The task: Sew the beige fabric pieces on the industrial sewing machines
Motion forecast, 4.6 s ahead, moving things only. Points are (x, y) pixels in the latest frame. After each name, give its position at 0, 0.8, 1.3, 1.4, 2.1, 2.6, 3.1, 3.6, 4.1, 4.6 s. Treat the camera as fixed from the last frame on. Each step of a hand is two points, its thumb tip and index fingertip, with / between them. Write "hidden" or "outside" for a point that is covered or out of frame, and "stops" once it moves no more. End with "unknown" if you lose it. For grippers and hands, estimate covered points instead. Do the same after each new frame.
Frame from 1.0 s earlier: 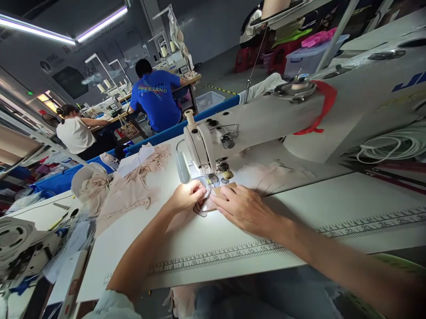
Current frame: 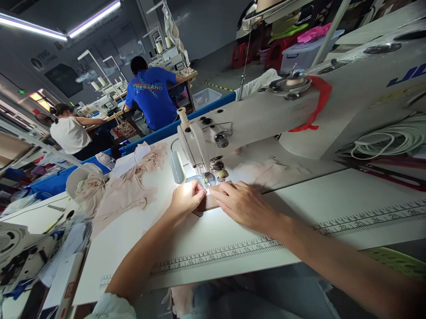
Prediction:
beige fabric panel: (180, 222) (164, 224) (168, 213) (169, 213) (167, 213) (163, 212) (166, 228) (170, 222) (169, 228) (184, 229)
sheer beige fabric strip: (212, 198) (211, 198) (208, 194) (208, 195) (206, 194) (201, 193) (189, 198) (189, 201) (178, 207) (194, 216)
left hand: (201, 192)/(199, 195) (208, 206)/(213, 199) (206, 196)/(209, 193) (205, 196)/(209, 193) (205, 194)/(207, 194) (199, 189)/(202, 188) (180, 196)/(180, 204) (163, 200)/(163, 206) (155, 203)/(156, 212) (191, 238)/(186, 233)
right hand: (223, 198)/(214, 196) (220, 196)/(213, 195) (226, 188)/(217, 188) (225, 188)/(217, 188) (221, 173)/(227, 182) (220, 180)/(225, 188) (184, 201)/(195, 196) (199, 197)/(194, 197) (183, 207)/(183, 209) (203, 214)/(195, 207)

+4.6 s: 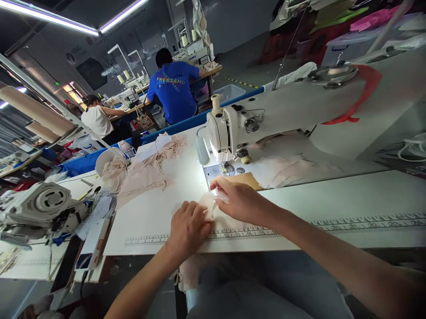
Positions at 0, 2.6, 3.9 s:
beige fabric panel: (201, 211) (158, 205) (158, 205)
sheer beige fabric strip: (213, 200) (217, 188) (226, 189)
beige fabric panel: hidden (158, 191) (202, 207)
left hand: (208, 218)/(204, 214) (179, 185)/(178, 192) (217, 184)/(216, 186)
right hand: (221, 199)/(214, 192) (241, 195)/(226, 193) (245, 192)/(232, 190)

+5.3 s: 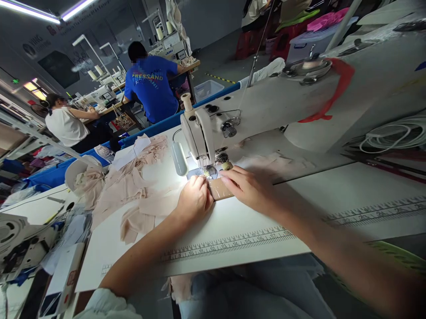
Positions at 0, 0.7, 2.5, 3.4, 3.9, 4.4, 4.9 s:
sheer beige fabric strip: hidden hidden hidden (243, 178) (197, 192) (194, 191) (192, 193)
right hand: (226, 176)/(222, 179) (222, 166)/(229, 177) (270, 280)/(262, 283) (273, 166)/(271, 168) (227, 193)/(218, 195) (206, 180)/(207, 185) (244, 207)/(254, 212)

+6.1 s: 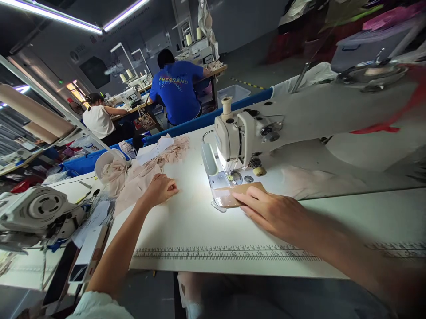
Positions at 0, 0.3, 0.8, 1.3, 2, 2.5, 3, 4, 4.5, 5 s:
sheer beige fabric strip: (224, 195) (223, 195) (227, 199) (230, 199) (229, 200) (231, 199) (230, 193) (229, 194) (224, 195) (208, 196)
beige fabric panel: (156, 191) (163, 187) (192, 216) (195, 212) (195, 211) (184, 212) (189, 203) (189, 201) (195, 204) (189, 224)
left hand: (178, 189)/(173, 193) (187, 180)/(183, 185) (222, 191)/(219, 194) (224, 191)/(220, 193) (224, 190)/(221, 191) (229, 204)/(232, 198) (232, 193)/(232, 191) (230, 191)/(233, 190) (207, 183)/(206, 189) (199, 196)/(201, 202)
right hand: (247, 204)/(237, 201) (236, 204)/(234, 202) (239, 203)/(238, 203) (246, 201)/(244, 205) (247, 202)/(239, 201) (245, 199)/(237, 198) (259, 186)/(251, 190) (251, 171)/(254, 182) (237, 196)/(239, 199) unknown

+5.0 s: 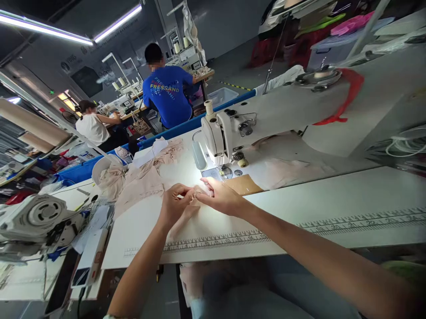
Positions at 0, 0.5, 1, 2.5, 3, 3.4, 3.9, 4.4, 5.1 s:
sheer beige fabric strip: (202, 191) (207, 190) (215, 191) (223, 193) (227, 191) (226, 191) (224, 193) (228, 192) (224, 188)
beige fabric panel: (184, 216) (182, 209) (168, 203) stops
beige fabric panel: hidden hidden (143, 190) (198, 207) (199, 207) (199, 208) (198, 206) (189, 195) (187, 190)
left hand: (194, 191)/(196, 197) (182, 191)/(182, 198) (164, 187)/(166, 186) (217, 186)/(216, 188) (218, 187)/(216, 189) (218, 187)/(217, 190) (217, 185)/(216, 187) (222, 202)/(228, 193) (222, 191)/(225, 190)

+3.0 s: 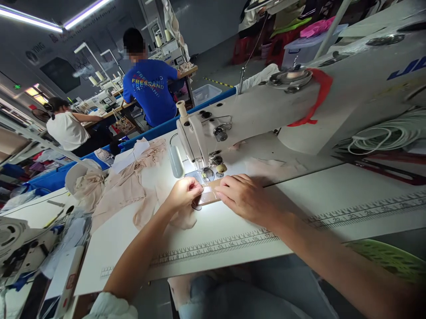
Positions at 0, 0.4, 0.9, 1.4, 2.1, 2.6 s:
beige fabric panel: (182, 213) (182, 213) (181, 211) (171, 201) (169, 195) (169, 192)
left hand: (200, 189)/(198, 192) (200, 189)/(199, 193) (200, 188)/(198, 190) (204, 206)/(210, 196) (204, 194)/(207, 192) (205, 194)/(207, 192)
right hand: (220, 191)/(222, 198) (222, 191)/(216, 194) (222, 195)/(215, 197) (223, 191)/(215, 193) (227, 181)/(220, 183) (221, 169)/(226, 176)

